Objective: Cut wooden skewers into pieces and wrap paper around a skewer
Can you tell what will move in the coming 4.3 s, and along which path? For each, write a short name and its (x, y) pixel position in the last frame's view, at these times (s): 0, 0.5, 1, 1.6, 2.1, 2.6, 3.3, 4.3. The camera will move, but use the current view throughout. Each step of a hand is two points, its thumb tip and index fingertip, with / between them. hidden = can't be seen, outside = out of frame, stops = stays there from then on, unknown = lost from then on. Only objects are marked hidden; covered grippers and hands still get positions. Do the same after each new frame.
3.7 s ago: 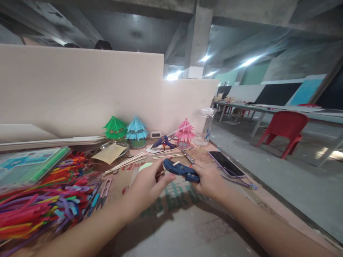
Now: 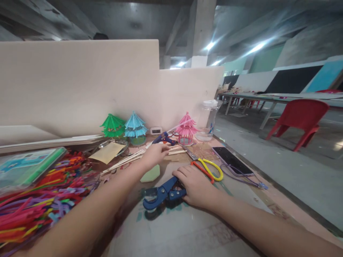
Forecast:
blue cutting pliers: (163, 194) (163, 194) (167, 192) (163, 150) (170, 152) (169, 152) (162, 172) (163, 173)
wooden skewer: hidden hidden (139, 158) (140, 142) (141, 171) (131, 151) (138, 145) (144, 147)
left hand: (170, 151)/(170, 150) (153, 152)/(152, 149) (136, 161)/(134, 160) (128, 148)/(135, 156) (133, 157)/(137, 157) (126, 146)/(127, 147) (131, 152)/(134, 151) (141, 166)/(141, 168)
right hand: (181, 190)/(173, 180) (182, 192)/(173, 180) (184, 190)/(174, 177) (164, 160)/(163, 148) (168, 168)/(167, 159) (168, 167)/(166, 158) (172, 176)/(168, 166) (173, 177)/(168, 168)

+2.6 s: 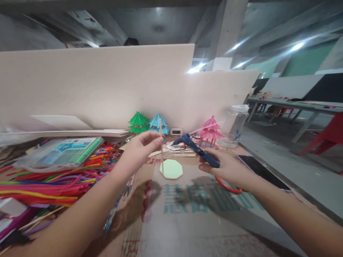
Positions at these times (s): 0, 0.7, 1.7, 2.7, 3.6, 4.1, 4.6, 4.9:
blue cutting pliers: (198, 151) (184, 170) (183, 172) (193, 172) (183, 173) (183, 173) (185, 172) (186, 169)
wooden skewer: (161, 145) (165, 140) (167, 143) (247, 201) (222, 234) (207, 255) stops
left hand: (166, 138)/(162, 140) (163, 146)/(163, 145) (165, 161)/(164, 162) (188, 191)/(193, 194) outside (131, 159)/(131, 153) (130, 162)/(129, 158) (134, 148)/(134, 149)
right hand: (197, 165)/(194, 156) (195, 175)/(191, 165) (195, 176)/(191, 166) (194, 177)/(188, 167) (194, 177)/(189, 168) (193, 177)/(188, 168) (192, 177)/(188, 166) (190, 178)/(190, 162)

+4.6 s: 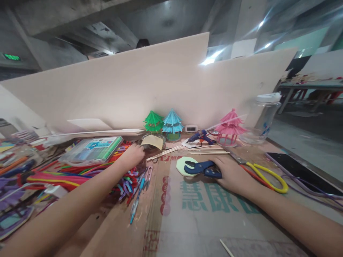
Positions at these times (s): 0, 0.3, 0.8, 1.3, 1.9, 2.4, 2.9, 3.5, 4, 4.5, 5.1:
wooden skewer: (227, 248) (227, 248) (227, 248) (227, 248) hidden hidden hidden (214, 130) (224, 132) (220, 134) (219, 157)
short stick with red wrapping: hidden hidden (206, 131) (201, 132) (199, 127) (187, 142) (191, 143) (210, 135) (215, 139) (212, 140) (192, 129)
left hand: (146, 158)/(145, 154) (150, 145)/(150, 146) (206, 137)/(206, 136) (201, 140)/(203, 138) (199, 135)/(198, 137) (184, 120)/(186, 127) (191, 124)/(196, 134) (206, 141)/(202, 158) (210, 145)/(206, 159) (211, 147)/(206, 161) (197, 136)/(188, 145)
right hand: (210, 174)/(205, 163) (207, 174)/(207, 158) (207, 167)/(205, 165) unknown

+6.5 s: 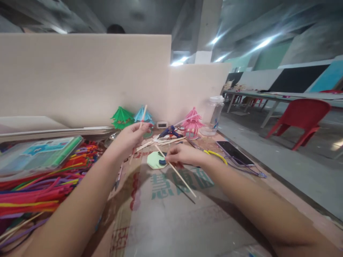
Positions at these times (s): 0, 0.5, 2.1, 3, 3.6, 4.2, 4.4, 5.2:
wooden skewer: (176, 171) (168, 185) (169, 157) (158, 134) (173, 120) (171, 121) (169, 122) (177, 120)
short stick with red wrapping: (142, 121) (132, 126) (163, 136) (127, 143) (104, 147) hidden hidden hidden
left hand: (156, 124)/(154, 130) (139, 117)/(139, 122) (177, 141)/(173, 146) (170, 136)/(165, 144) (111, 137)/(115, 141) (113, 160)/(113, 156) (111, 154)/(110, 149) (156, 136)/(163, 136)
right hand: (163, 160)/(169, 163) (167, 153)/(169, 158) (165, 156)/(168, 162) (165, 142)/(155, 132) (176, 128)/(168, 127) (175, 129)/(167, 130) (177, 131)/(166, 130) (184, 151)/(176, 134)

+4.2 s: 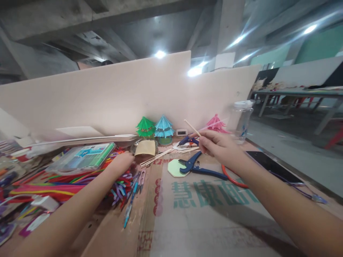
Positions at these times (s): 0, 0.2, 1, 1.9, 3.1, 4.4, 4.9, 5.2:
blue cutting pliers: (191, 166) (191, 166) (191, 166) (191, 136) (201, 142) (208, 153) (186, 165) (184, 161)
wooden skewer: (193, 129) (192, 131) (200, 129) (173, 135) (188, 132) (198, 151) (182, 164) (180, 162)
left hand: (138, 163)/(138, 159) (137, 158)/(136, 153) (180, 144)/(185, 143) (178, 147)/(179, 144) (172, 143)/(178, 144) (183, 154)/(188, 159) (202, 171)/(197, 154) (199, 165)/(194, 151)
right hand: (198, 137)/(189, 138) (200, 139)/(188, 137) (207, 159)/(198, 141) (192, 150)/(187, 151) (198, 151)/(200, 138) (218, 153)/(212, 148) (197, 165)/(197, 158) (202, 156)/(201, 146)

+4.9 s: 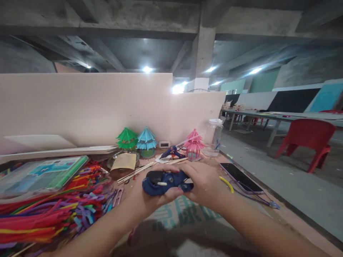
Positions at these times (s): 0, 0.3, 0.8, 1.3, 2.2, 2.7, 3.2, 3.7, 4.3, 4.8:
blue cutting pliers: (167, 182) (165, 178) (178, 167) (185, 157) (165, 222) (164, 214) (164, 210) stops
wooden skewer: (162, 183) (160, 181) (173, 166) (159, 164) (181, 161) (176, 168) stops
tan paper sheet: (124, 161) (124, 161) (124, 161) (124, 161) (124, 161) (124, 161) (130, 161) (138, 161) (114, 150) (114, 149)
wooden skewer: hidden hidden hidden hidden hidden hidden (149, 166) (143, 158) (134, 153) (134, 150)
left hand: (182, 190)/(177, 171) (178, 184)/(175, 169) (177, 182)/(171, 172) (166, 174)/(164, 171) (180, 165)/(178, 161) (148, 172)/(147, 167) (145, 175)/(143, 170) (138, 170)/(135, 165) (123, 157)/(123, 159) (120, 155)/(121, 152)
right hand: (178, 183)/(177, 174) (183, 172)/(181, 163) (189, 168)/(188, 166) (187, 166)/(184, 158) (176, 201)/(169, 192) (176, 201)/(169, 190) (176, 198)/(170, 187) stops

